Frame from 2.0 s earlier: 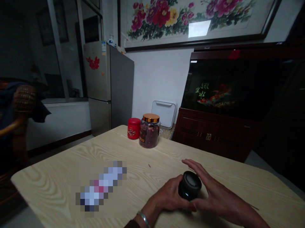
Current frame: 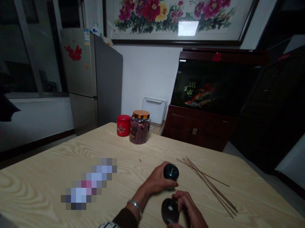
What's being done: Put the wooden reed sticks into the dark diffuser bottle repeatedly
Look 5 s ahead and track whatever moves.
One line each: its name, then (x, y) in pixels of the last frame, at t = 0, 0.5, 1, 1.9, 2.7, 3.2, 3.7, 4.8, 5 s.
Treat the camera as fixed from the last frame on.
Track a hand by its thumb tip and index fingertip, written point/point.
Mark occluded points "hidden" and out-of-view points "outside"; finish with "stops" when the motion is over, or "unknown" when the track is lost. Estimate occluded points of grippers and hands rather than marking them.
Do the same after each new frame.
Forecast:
wooden reed stick: (206, 175) (197, 168) (203, 160) (196, 136) (177, 146) stops
wooden reed stick: hidden hidden hidden hidden hidden hidden (199, 171) (201, 144) (194, 145)
right hand: (173, 218)/(181, 212) (210, 175)/(206, 174) (212, 170)/(211, 169) (186, 148)/(187, 148) (174, 159)/(174, 161) (205, 172)/(205, 174) (205, 175)/(204, 176) (200, 144)/(200, 145) (192, 147)/(192, 148)

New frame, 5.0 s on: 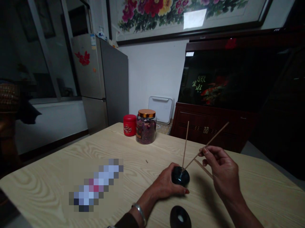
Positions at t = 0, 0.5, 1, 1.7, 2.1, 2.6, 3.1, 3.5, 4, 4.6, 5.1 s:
wooden reed stick: (206, 146) (185, 147) hidden hidden hidden hidden hidden hidden hidden hidden hidden
wooden reed stick: hidden hidden (212, 176) (224, 143) (201, 146) (186, 148) hidden hidden hidden hidden hidden
wooden reed stick: hidden hidden hidden hidden hidden hidden (209, 178) (213, 155) (207, 147) (187, 147) hidden
right hand: (204, 149)/(204, 150) (203, 158)/(203, 161) (219, 179)/(218, 181) (223, 146)/(222, 146) (196, 153)/(197, 154) (211, 170)/(211, 171) (216, 179)/(214, 182) (213, 158)/(214, 161) (206, 148)/(207, 149) (208, 173)/(209, 177) (212, 180)/(210, 182)

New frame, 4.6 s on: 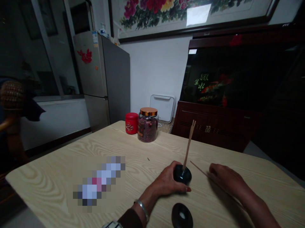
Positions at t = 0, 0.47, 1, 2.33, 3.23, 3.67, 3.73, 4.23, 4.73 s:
dark glass diffuser bottle: (182, 176) (182, 176) (182, 176) (182, 176) (182, 176) (182, 176) (182, 176) (182, 174) (186, 158)
wooden reed stick: hidden (207, 178) (223, 142) (187, 148) hidden hidden hidden hidden hidden
wooden reed stick: (220, 189) (220, 189) (220, 189) (208, 180) (212, 143) (188, 146) (187, 147) hidden hidden
left hand: (191, 194)/(184, 170) (191, 194)/(184, 170) (191, 194)/(184, 170) (191, 194)/(183, 169) (191, 194)/(184, 169) (190, 194)/(183, 169) (190, 194)/(183, 169) (188, 199)/(180, 158) (184, 178)/(177, 158)
right hand: (211, 172)/(211, 176) (214, 179)/(212, 181) (222, 144)/(223, 142) (216, 185)/(214, 185) (209, 147)/(209, 149) (188, 156)/(189, 158) (187, 158)/(189, 159) (184, 182)/(179, 165) (191, 158)/(194, 152)

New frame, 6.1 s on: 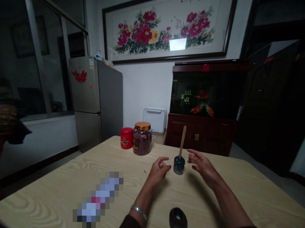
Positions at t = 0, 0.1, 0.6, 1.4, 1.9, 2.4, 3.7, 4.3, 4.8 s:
dark glass diffuser bottle: (179, 166) (179, 166) (174, 177) (173, 180) stops
round dark bottle cap: (178, 218) (178, 218) (178, 218) (178, 218) (183, 205) (178, 166) (178, 170) stops
bunch of wooden reed sticks: (183, 141) (183, 141) (185, 151) (206, 186) (219, 197) stops
left hand: (171, 167)/(169, 159) (170, 175)/(169, 169) (180, 192)/(172, 167) (181, 194)/(175, 173) stops
right hand: (191, 155)/(189, 150) (182, 158)/(185, 153) (174, 167)/(175, 162) (210, 194)/(211, 191) (180, 211)/(174, 192) (176, 169)/(182, 166) (190, 161)/(191, 158) (176, 176)/(177, 159) (175, 175)/(176, 161)

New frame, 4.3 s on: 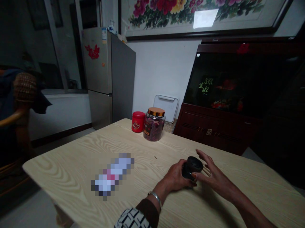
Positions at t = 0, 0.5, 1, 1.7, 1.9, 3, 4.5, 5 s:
dark glass diffuser bottle: (189, 172) (190, 172) (189, 172) (191, 173) (194, 175) outside (194, 187) (192, 183)
round dark bottle cap: (194, 164) (195, 164) (195, 163) (198, 165) (199, 166) (253, 224) (203, 178) (201, 177)
left hand: (198, 189)/(191, 165) (198, 189)/(191, 165) (198, 188)/(192, 165) (199, 188)/(193, 168) (199, 193)/(195, 165) (222, 127)/(203, 153) (206, 205)/(203, 182) (203, 202)/(197, 178)
right hand: (195, 170)/(196, 152) (194, 169)/(193, 153) (193, 169)/(193, 156) (193, 166)/(192, 156) (193, 174)/(196, 158) outside (200, 182)/(195, 171) (199, 185)/(188, 164)

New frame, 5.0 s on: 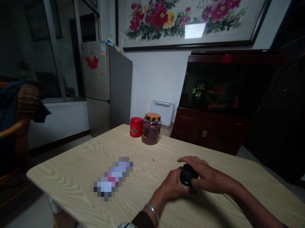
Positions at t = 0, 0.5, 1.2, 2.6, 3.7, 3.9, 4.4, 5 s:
dark glass diffuser bottle: (186, 180) (186, 179) (186, 180) (183, 174) stops
round dark bottle cap: (190, 171) (190, 171) (195, 160) (187, 206) stops
wooden reed stick: hidden hidden hidden (215, 178) (200, 144) (193, 146) (190, 149) (190, 149)
left hand: (194, 195)/(190, 175) (195, 195)/(190, 174) (196, 195)/(189, 173) (193, 184)/(184, 168) (193, 184)/(184, 167) (192, 184)/(183, 166) (191, 186)/(184, 167) (190, 189)/(184, 168)
right hand: (190, 179)/(180, 162) (189, 180)/(183, 159) (196, 170)/(193, 155) (223, 189)/(221, 191) (195, 150)/(195, 149) (189, 154)/(189, 154) (194, 159)/(192, 163) (215, 180)/(213, 181)

